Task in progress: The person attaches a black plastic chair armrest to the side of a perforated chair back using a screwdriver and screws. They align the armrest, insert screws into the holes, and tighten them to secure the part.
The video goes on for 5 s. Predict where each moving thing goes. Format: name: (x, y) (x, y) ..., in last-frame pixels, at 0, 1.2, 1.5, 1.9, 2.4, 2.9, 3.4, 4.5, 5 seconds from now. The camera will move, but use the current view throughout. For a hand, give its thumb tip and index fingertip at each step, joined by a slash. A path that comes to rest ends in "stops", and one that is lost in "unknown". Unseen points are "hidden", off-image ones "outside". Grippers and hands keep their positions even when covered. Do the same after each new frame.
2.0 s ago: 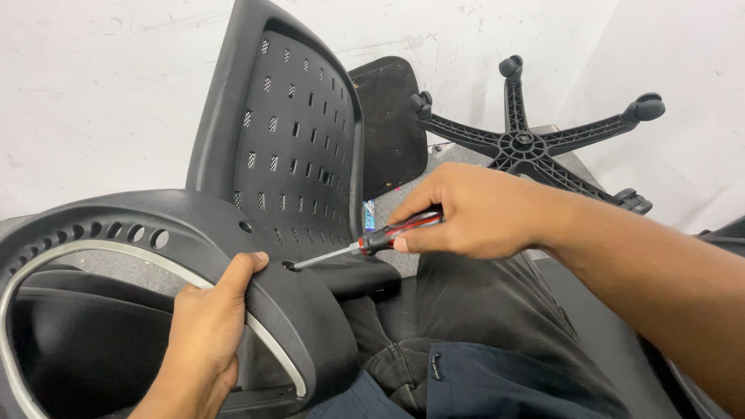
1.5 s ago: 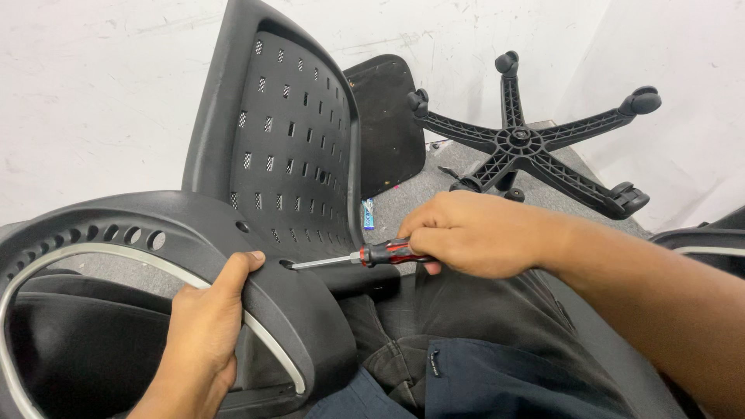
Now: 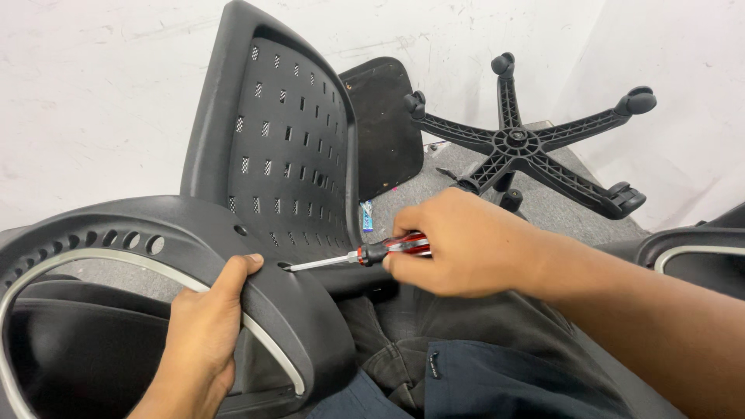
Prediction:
right hand: (404, 264)/(409, 249) (376, 245)/(379, 257) (386, 255)/(409, 280) (402, 258)/(397, 262) (401, 241)/(400, 287) (404, 269)/(391, 252) (396, 240)/(394, 288) (407, 243)/(404, 258) (417, 246)/(407, 259)

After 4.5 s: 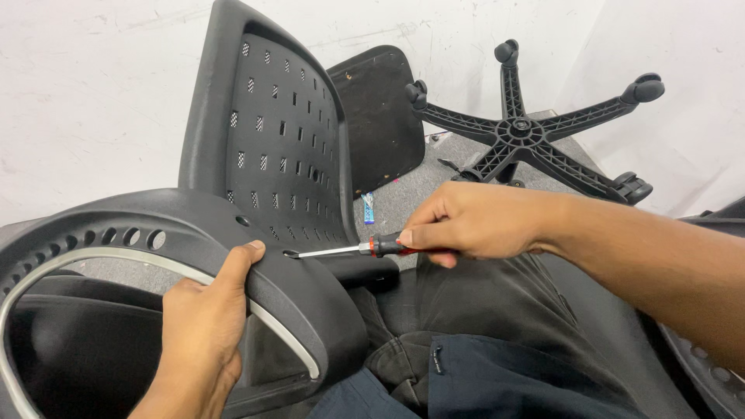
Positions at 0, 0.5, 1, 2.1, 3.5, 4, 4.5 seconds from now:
red and black screwdriver: (380, 246) (379, 245) (381, 235) (382, 225) (381, 226) (378, 214) (378, 214)
left hand: (254, 248)/(256, 263) (253, 250)/(255, 266) (258, 246)/(262, 260) (265, 240)/(263, 247) stops
right hand: (404, 236)/(402, 251) (414, 239)/(405, 252) (395, 230)/(422, 232) (407, 241)/(385, 215) (426, 226)/(405, 217) (420, 206)/(405, 201) (416, 222)/(434, 207)

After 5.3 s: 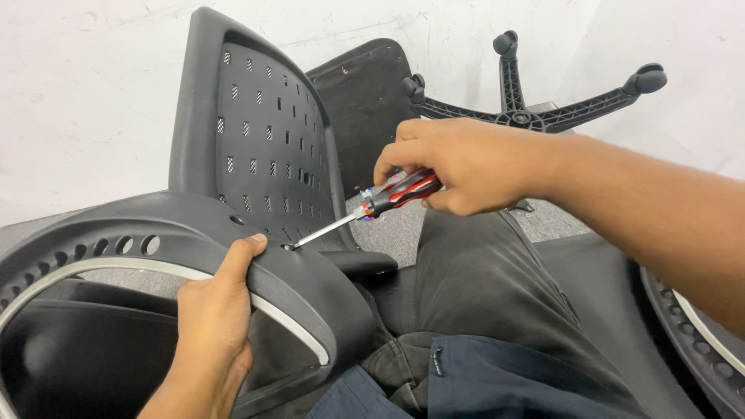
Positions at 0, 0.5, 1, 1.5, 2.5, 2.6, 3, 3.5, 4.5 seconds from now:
red and black screwdriver: (374, 206) (378, 215) (377, 212) (379, 172) (287, 207) (291, 208) (306, 210) (390, 227) (389, 216)
left hand: (259, 240)/(259, 249) (259, 242)/(262, 252) (259, 242)/(261, 252) (261, 238)/(262, 243) (267, 238)/(274, 239) (266, 239)/(273, 238) (263, 240)/(270, 239) (262, 243)/(261, 239) (260, 243)/(260, 241)
right hand: (424, 211)/(389, 187) (408, 228)/(394, 196) (405, 231)/(390, 204) (382, 225)/(395, 216) (298, 247)/(302, 242) (293, 246)/(300, 242) (291, 248)/(313, 244) (404, 223)/(375, 220) (419, 195)/(398, 216)

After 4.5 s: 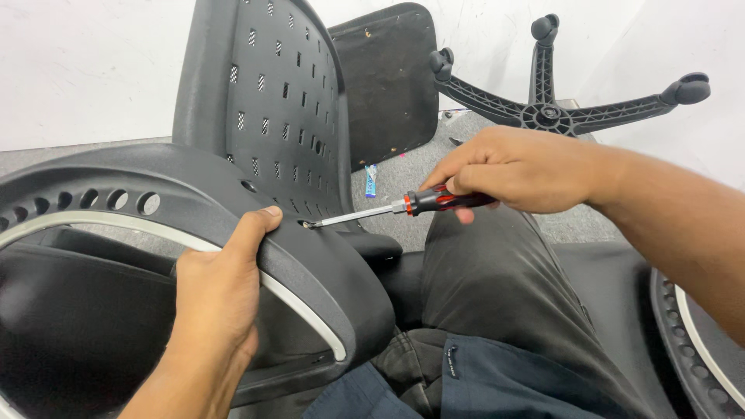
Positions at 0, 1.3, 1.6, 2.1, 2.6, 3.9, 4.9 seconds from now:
red and black screwdriver: (412, 204) (406, 189) (405, 194) (406, 187) (407, 186) (406, 185) (322, 167)
left hand: (272, 214)/(268, 211) (270, 214)/(270, 216) (271, 214)/(270, 215) (272, 213)/(271, 215) (272, 211)/(272, 219) (273, 210)/(273, 213) (278, 207)/(283, 211)
right hand: (450, 185)/(420, 205) (456, 204)/(421, 174) (450, 198)/(437, 183) (453, 187)/(422, 170) (450, 191)/(422, 169) (446, 196)/(416, 172) (318, 220)/(321, 219)

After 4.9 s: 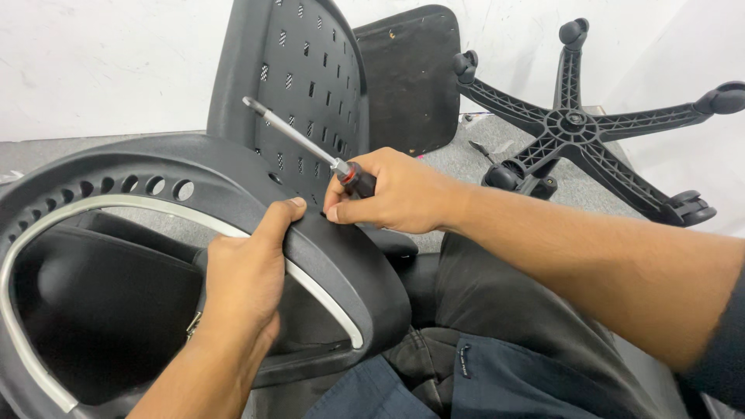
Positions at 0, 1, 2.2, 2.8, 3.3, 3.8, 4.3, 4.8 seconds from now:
red and black screwdriver: (340, 168) (338, 166) (328, 176) (410, 181) (438, 209) (427, 180) stops
right hand: (334, 219)/(337, 218) (338, 215)/(340, 213) (337, 217)/(347, 221) (426, 195)/(401, 195) (450, 207)/(434, 214) (465, 182)/(440, 157) (470, 181)/(456, 159) (474, 194)/(454, 171)

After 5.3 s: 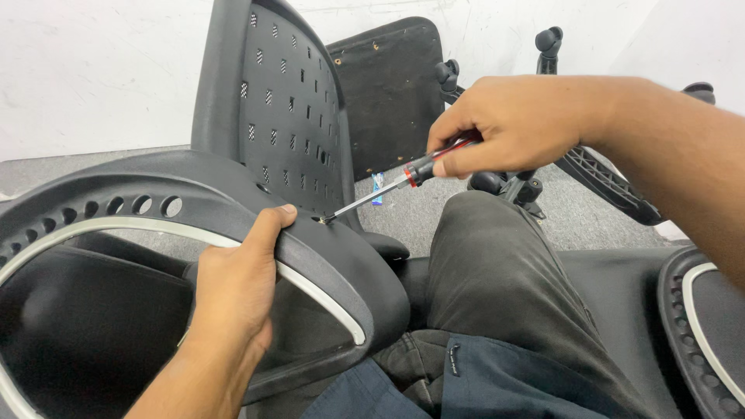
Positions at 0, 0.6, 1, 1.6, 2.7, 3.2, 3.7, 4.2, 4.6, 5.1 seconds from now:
red and black screwdriver: (414, 175) (418, 180) (421, 174) (351, 183) (326, 164) (323, 174) (334, 204) (338, 214) (352, 200) (345, 205)
black loop armrest with silver trim: (213, 211) (217, 211) (215, 211) (221, 209) (229, 214) (209, 198) (222, 202) stops
brass-colored screw: (321, 220) (321, 220) (321, 220) (328, 220) (292, 204) (278, 214) (281, 208) (279, 211) (281, 207) (279, 225)
left hand: (287, 213)/(286, 213) (289, 212)/(289, 216) (289, 213)/(289, 215) (293, 210)/(296, 212) (298, 204)/(231, 222) (298, 203)/(248, 199) (287, 214)/(267, 216) (285, 214)/(269, 220) (290, 208)/(273, 217) (270, 233)/(264, 227)
right hand: (453, 177)/(450, 165) (449, 190)/(425, 173) (453, 184)/(432, 164) (331, 221)/(326, 221) (297, 193)/(293, 189) (288, 202)/(289, 204) (321, 284)/(316, 211) (337, 300)/(323, 211) (332, 263)/(334, 204) (327, 263)/(332, 233)

